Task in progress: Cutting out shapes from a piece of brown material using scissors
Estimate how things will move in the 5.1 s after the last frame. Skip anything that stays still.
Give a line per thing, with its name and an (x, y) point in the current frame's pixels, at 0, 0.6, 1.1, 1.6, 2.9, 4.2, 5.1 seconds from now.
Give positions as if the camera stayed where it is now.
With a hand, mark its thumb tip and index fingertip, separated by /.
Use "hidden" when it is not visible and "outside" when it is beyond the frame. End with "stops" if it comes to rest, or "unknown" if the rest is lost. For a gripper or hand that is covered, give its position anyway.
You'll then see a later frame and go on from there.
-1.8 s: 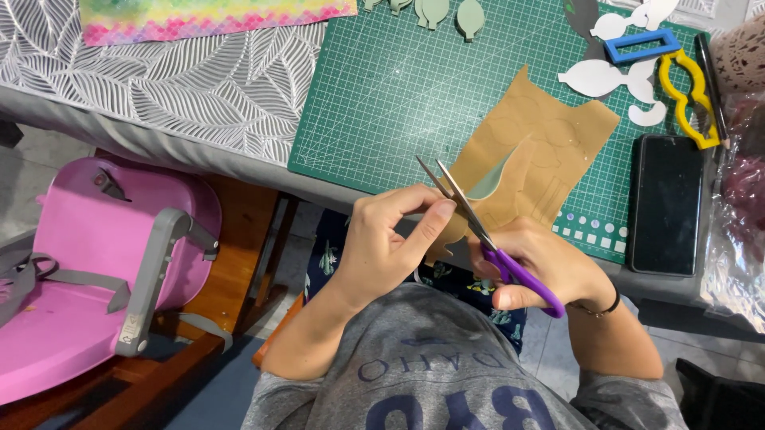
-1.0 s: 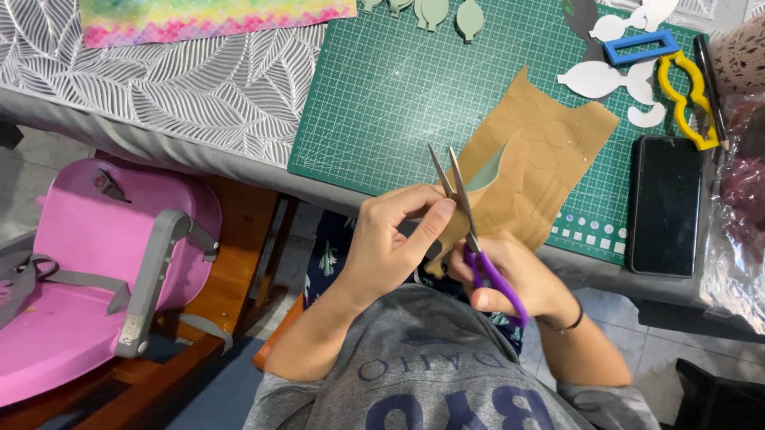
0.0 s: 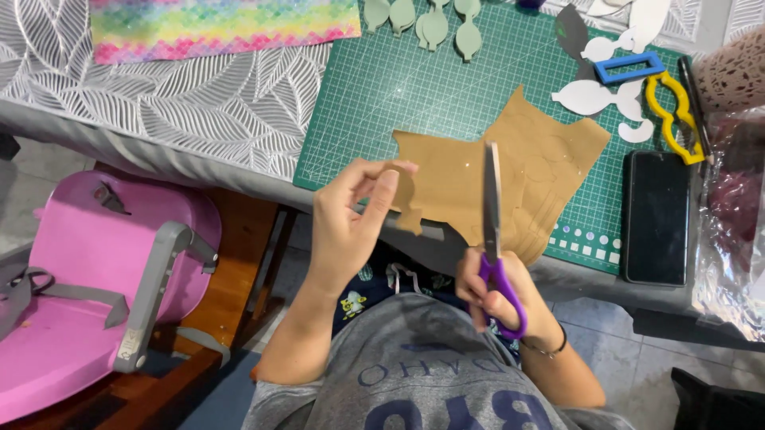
purple-handled scissors: (494, 245) (571, 248) (597, 246) (593, 252) (574, 249) (518, 261) (536, 246)
brown sheet with traced outlines: (445, 182) (445, 182) (445, 182) (456, 188) (475, 175) (476, 190) (485, 198)
brown bow-shaped cutout: (405, 201) (372, 44) (362, 62) stops
left hand: (392, 172)/(406, 178) (384, 52)/(362, 34) (438, 119)/(426, 111) (435, 196)/(429, 165) (521, 209)/(504, 190) (526, 223)/(509, 210) (522, 221)/(512, 258)
right hand: (487, 306)/(478, 302) (547, 277)/(541, 285) (555, 267)/(559, 283) (545, 276)/(555, 282) (554, 288)/(528, 277) (490, 309)/(495, 290) (505, 290)/(485, 268)

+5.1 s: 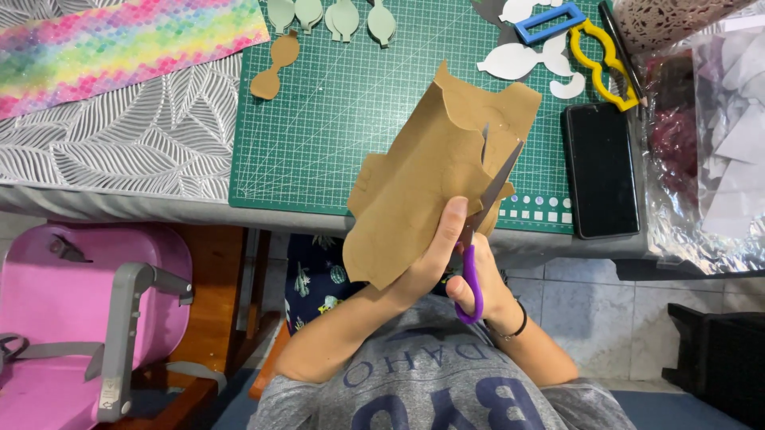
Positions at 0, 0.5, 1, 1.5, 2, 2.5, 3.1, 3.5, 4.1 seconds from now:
purple-handled scissors: (472, 229) (472, 230) (471, 237) (476, 233) (471, 239) (473, 239) (473, 242) (472, 245) (469, 249)
brown sheet with traced outlines: (416, 189) (414, 192) (411, 189) (405, 198) (400, 195) (396, 198) (400, 192) stops
left hand: (459, 205)/(459, 243) (457, 216)/(458, 259) (450, 215)/(459, 240) (458, 223)/(457, 259) (453, 205)/(457, 259) (462, 213)/(457, 256) (430, 223)/(427, 261) (423, 224)/(420, 260) (431, 227)/(423, 261)
right hand: (443, 282)/(431, 259) (442, 287)/(432, 258) (442, 295)/(438, 283) (448, 297)/(444, 275) (446, 299)/(444, 283) (454, 301)/(446, 279) (464, 313)/(447, 281) (462, 309)/(460, 290) (464, 322)/(448, 286)

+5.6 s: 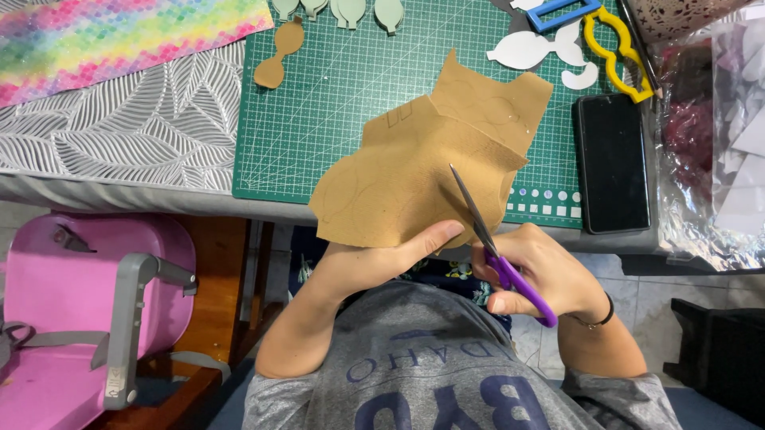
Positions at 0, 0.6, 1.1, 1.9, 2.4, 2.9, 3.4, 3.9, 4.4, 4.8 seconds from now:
purple-handled scissors: (490, 245) (481, 232) (480, 230) (477, 226) (477, 228) (480, 224) (485, 215) (483, 200) stops
brown sheet with traced outlines: (412, 179) (409, 184) (411, 192) (407, 192) (428, 195) (452, 207) (435, 237) (447, 238) (445, 239) (434, 240)
left hand: (428, 221)/(416, 250) (472, 231)/(455, 258) (471, 226)/(450, 255) (464, 237)/(450, 232) (441, 279)/(432, 223) (448, 164)/(428, 190) (450, 176)/(435, 194) (454, 182)/(438, 202) (452, 182)/(438, 198) (436, 170)/(422, 209)
right hand: (482, 310)/(494, 283) (464, 308)/(458, 283) (449, 300)/(444, 270) (440, 280)/(449, 270) (445, 277)/(454, 271) (470, 280)/(453, 283) (465, 269)/(452, 272) (486, 271)/(479, 273) stops

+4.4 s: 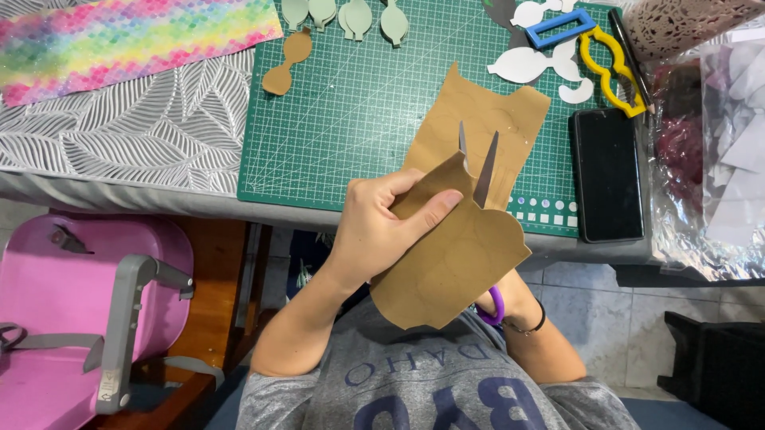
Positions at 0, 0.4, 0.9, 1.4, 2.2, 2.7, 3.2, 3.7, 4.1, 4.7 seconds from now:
purple-handled scissors: (480, 213) (479, 216) (480, 224) (473, 231) (477, 243) (478, 250) (484, 253) (480, 247) (468, 229) (479, 232)
brown sheet with traced outlines: (447, 251) (436, 252) (431, 266) (409, 271) (397, 278) (387, 285) (382, 289) (376, 252) (402, 202) (403, 177)
left hand: (454, 196)/(441, 211) (439, 184)/(425, 221) (447, 197)/(425, 230) (444, 210)/(426, 230) (443, 228)/(427, 241) (444, 235)/(427, 246) (446, 240)/(435, 247) (429, 233)/(418, 153) (434, 331)/(419, 321) (441, 209)/(418, 184)
right hand: (483, 279)/(480, 280) (480, 281)/(478, 281) (450, 271)/(456, 272) (451, 284)/(461, 282) (457, 300)/(474, 296) (462, 305)/(478, 290) (469, 309)/(489, 299) (471, 302)/(495, 293) (456, 291)/(464, 286) (446, 283)/(456, 282)

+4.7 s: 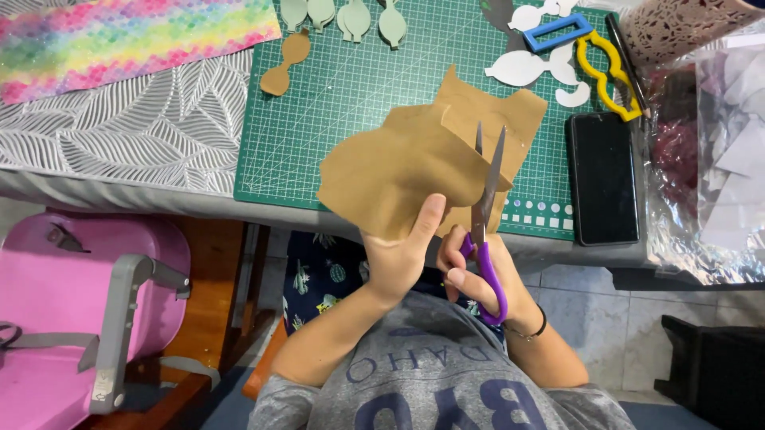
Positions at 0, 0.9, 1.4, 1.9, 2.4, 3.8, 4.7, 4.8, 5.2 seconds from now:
purple-handled scissors: (480, 225) (482, 227) (490, 229) (490, 228) (480, 222) (495, 232) (533, 197) (564, 180) (469, 151)
brown sheet with traced outlines: (404, 170) (397, 180) (396, 180) (399, 181) (417, 201) (407, 187) (398, 196) (364, 189) (337, 179)
left hand: (442, 203)/(419, 177) (434, 217)/(390, 176) (435, 220)/(394, 177) (435, 220)/(393, 177) (446, 229)/(441, 246) (446, 231)/(423, 198) (427, 213)/(421, 192) (393, 209)/(376, 183) (366, 216)/(357, 187)
right hand: (447, 275)/(456, 275) (453, 275)/(467, 268) (463, 275)/(481, 278) (464, 273)/(481, 278) (435, 265)/(438, 275) (488, 303)/(479, 278) (473, 222)/(484, 234) (487, 191)/(521, 202) (477, 167)/(485, 168)

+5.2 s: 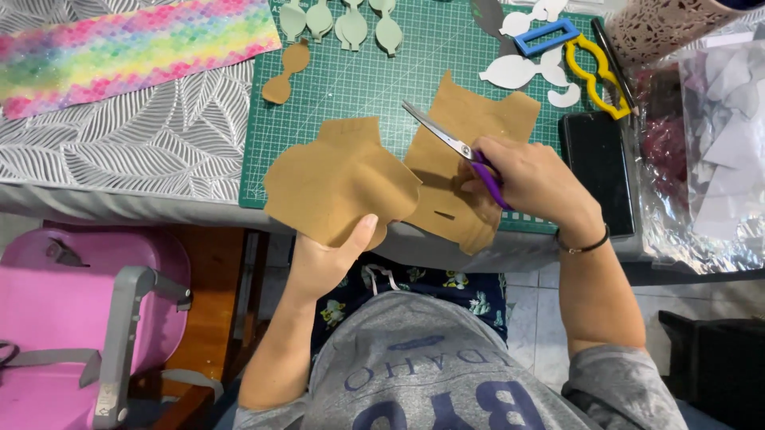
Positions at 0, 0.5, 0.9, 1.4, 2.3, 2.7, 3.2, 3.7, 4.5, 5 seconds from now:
purple-handled scissors: (466, 153) (564, 234) (555, 175) (536, 205) (444, 242) (444, 243) (442, 244) (443, 254) stops
brown sheet with traced outlines: (341, 183) (376, 177) (438, 162) (441, 150) (437, 150) (437, 151) (437, 152) (441, 167) (438, 172) (435, 173)
left hand: (370, 218)/(360, 190) (388, 220)/(390, 193) (399, 174)/(412, 129) (429, 199)/(428, 203) (422, 204)/(424, 213) (423, 205)/(428, 213) (423, 209)/(424, 211) (429, 225)/(428, 224) (430, 231)/(427, 237) (431, 229)/(421, 246)
right hand: (475, 168)/(483, 169) (548, 289)/(556, 264) (486, 192)/(524, 192) (480, 215)/(498, 221) (435, 292)/(441, 275) (431, 287)/(442, 275) (430, 287)/(442, 280) (435, 295)/(421, 292) (435, 294)/(429, 299) (437, 294)/(424, 290)

